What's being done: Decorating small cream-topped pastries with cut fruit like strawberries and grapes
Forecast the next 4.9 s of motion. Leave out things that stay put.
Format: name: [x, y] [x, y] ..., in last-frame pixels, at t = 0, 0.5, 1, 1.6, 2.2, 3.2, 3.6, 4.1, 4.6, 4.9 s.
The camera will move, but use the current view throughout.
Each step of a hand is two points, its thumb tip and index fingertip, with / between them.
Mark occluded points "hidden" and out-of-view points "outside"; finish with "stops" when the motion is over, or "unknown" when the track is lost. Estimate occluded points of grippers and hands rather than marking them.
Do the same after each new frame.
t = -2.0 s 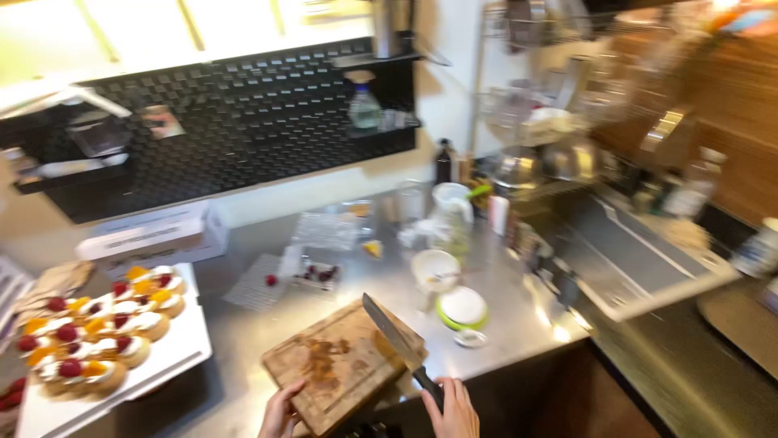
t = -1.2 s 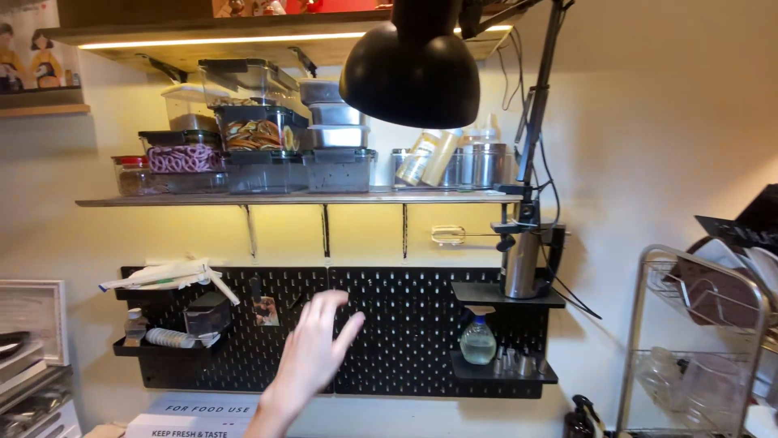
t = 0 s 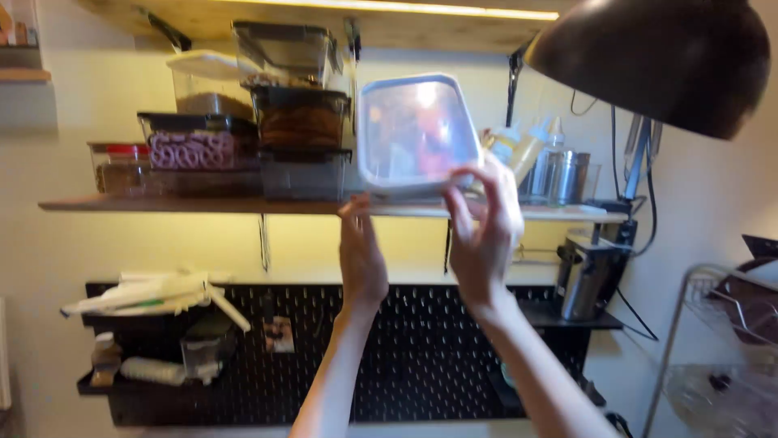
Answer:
metal tin of snack packets: [417, 140] outside outside outside outside outside stops
translucent plastic lid: [417, 131] outside outside outside outside hidden hidden hidden hidden hidden
left hand: [373, 225]/[378, 208] outside outside outside outside outside outside outside outside outside
right hand: [446, 182]/[457, 169] outside outside outside outside outside outside outside outside outside

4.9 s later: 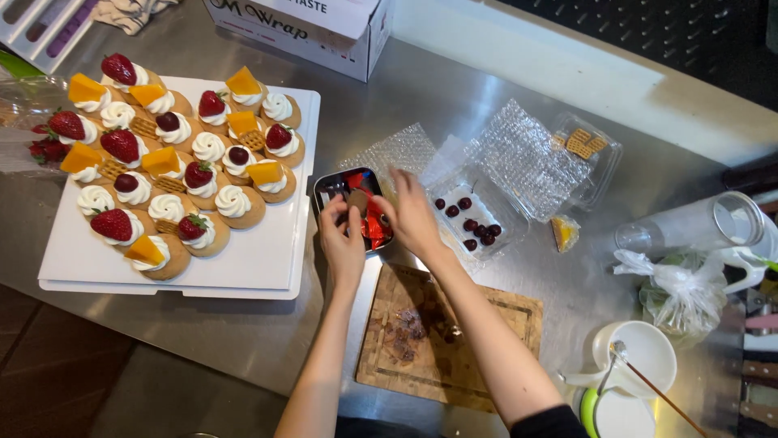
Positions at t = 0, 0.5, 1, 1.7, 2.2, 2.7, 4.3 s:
black-handled kitchen knife: hidden [488, 332] [423, 319] [413, 318] [410, 319] [457, 317] [474, 351]
chocolate cookie half: [357, 201] [405, 305] [401, 311] [401, 306] [406, 307] [404, 316] [270, 203]
left hand: [352, 214]/[345, 211] [407, 307]/[393, 295] [405, 323]/[401, 300] [403, 320]/[403, 304] [406, 322]/[407, 305] [411, 328]/[403, 305] [203, 397]/[220, 383]
right hand: [377, 203]/[393, 182] [503, 398]/[517, 394] [429, 368]/[433, 380] [422, 372]/[428, 376] [423, 368]/[421, 379] [461, 379]/[463, 382] [274, 211]/[280, 197]

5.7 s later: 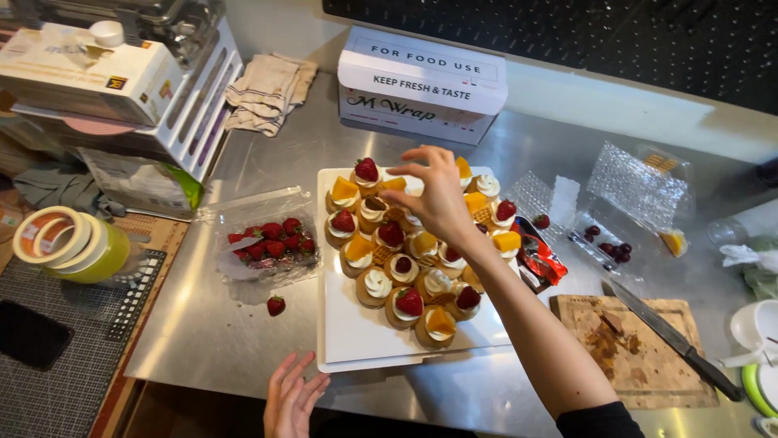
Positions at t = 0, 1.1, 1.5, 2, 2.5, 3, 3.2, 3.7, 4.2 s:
chocolate cookie half: [611, 325] [603, 322] [626, 333] [539, 261] [442, 274] [440, 268] [464, 256] [493, 256] [490, 259]
left hand: [296, 377]/[294, 355] outside/[349, 437] outside/[265, 416] [359, 334]/[343, 320] [426, 290]/[419, 285] [431, 280]/[427, 278] [450, 273]/[445, 270] [523, 358]/[514, 342] outside
right hand: [383, 195]/[389, 173] [610, 320]/[613, 315] [648, 331]/[639, 329] [553, 277]/[550, 261] [456, 284]/[449, 269] [450, 281]/[445, 265] [476, 264]/[472, 248] [510, 262]/[504, 249] [506, 263]/[500, 254]

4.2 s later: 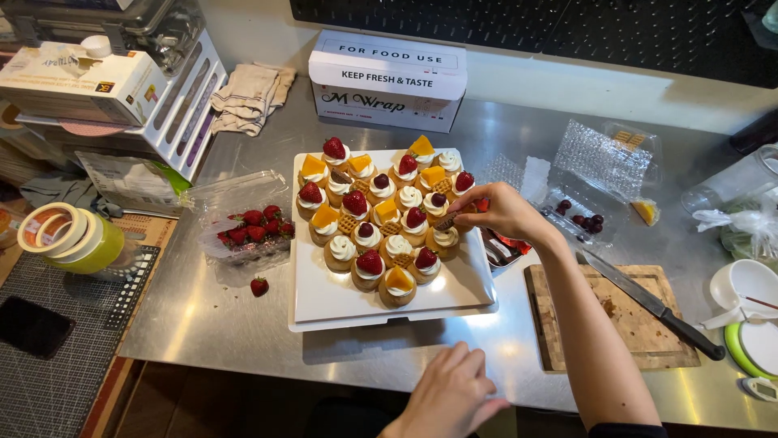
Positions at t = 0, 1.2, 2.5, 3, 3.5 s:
chocolate cookie half: [445, 223] [442, 227] [445, 238] [445, 238] hidden
left hand: [508, 409]/[488, 392] [428, 231]/[426, 226] [448, 430]/[461, 405] unknown
right hand: [455, 222]/[451, 215] [449, 230]/[446, 218] [536, 398]/[513, 377] outside outside/[573, 435]

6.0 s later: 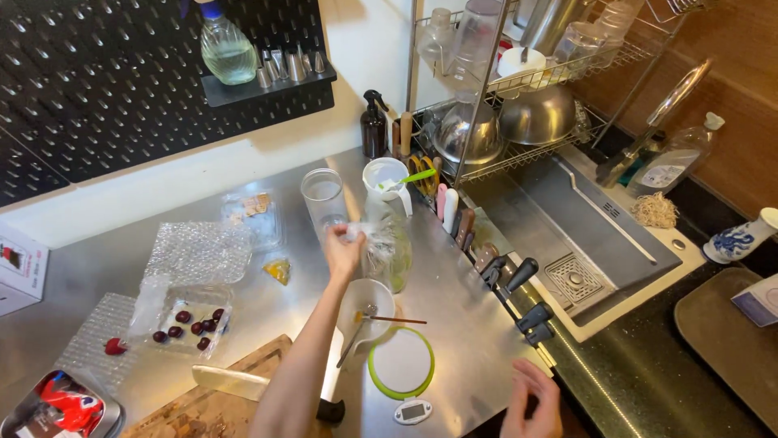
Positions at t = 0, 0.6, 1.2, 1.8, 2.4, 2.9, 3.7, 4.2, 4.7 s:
plastic bag of green grapes: [383, 249] [404, 261] [448, 268] [484, 298] [458, 310] [436, 296] [409, 252] [424, 252] [434, 242]
white bowl with spoon and brush: [363, 310] [363, 310] [363, 310] [363, 310] [372, 318] [295, 308] stops
left hand: [365, 238]/[348, 233] [402, 229]/[397, 222] [450, 235]/[434, 235] [493, 284]/[484, 282] [377, 353]/[386, 287] [392, 273]/[381, 258] [391, 187]/[392, 182] [365, 235]/[363, 234] [440, 246]/[439, 248]
right hand: [513, 386]/[526, 365] [406, 224]/[402, 217] [456, 216]/[452, 214] [481, 251]/[476, 256] [472, 264]/[470, 269] [434, 249]/[434, 250] [428, 249]/[427, 231] [481, 236]/[481, 241] [456, 239]/[445, 208]

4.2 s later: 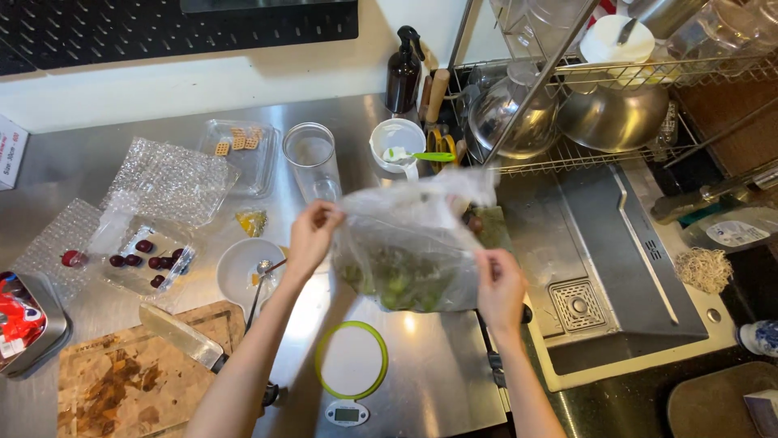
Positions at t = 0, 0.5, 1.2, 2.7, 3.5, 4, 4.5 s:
plastic bag of green grapes: [407, 249] [414, 251] [429, 250] [401, 271] [410, 280] stops
green grape: hidden hidden hidden hidden [462, 309] [464, 326] [214, 421]
left hand: [344, 215]/[342, 212] [413, 269]/[412, 270] [395, 164]/[393, 159] [359, 255]/[365, 251] [433, 296]/[421, 279] [420, 283]/[422, 279] outside/[114, 413]
right hand: [476, 255]/[474, 260] [441, 257]/[438, 219] [486, 317]/[502, 315] [406, 267]/[401, 255] [463, 310]/[460, 291] [456, 329]/[457, 309] [212, 430]/[211, 407]

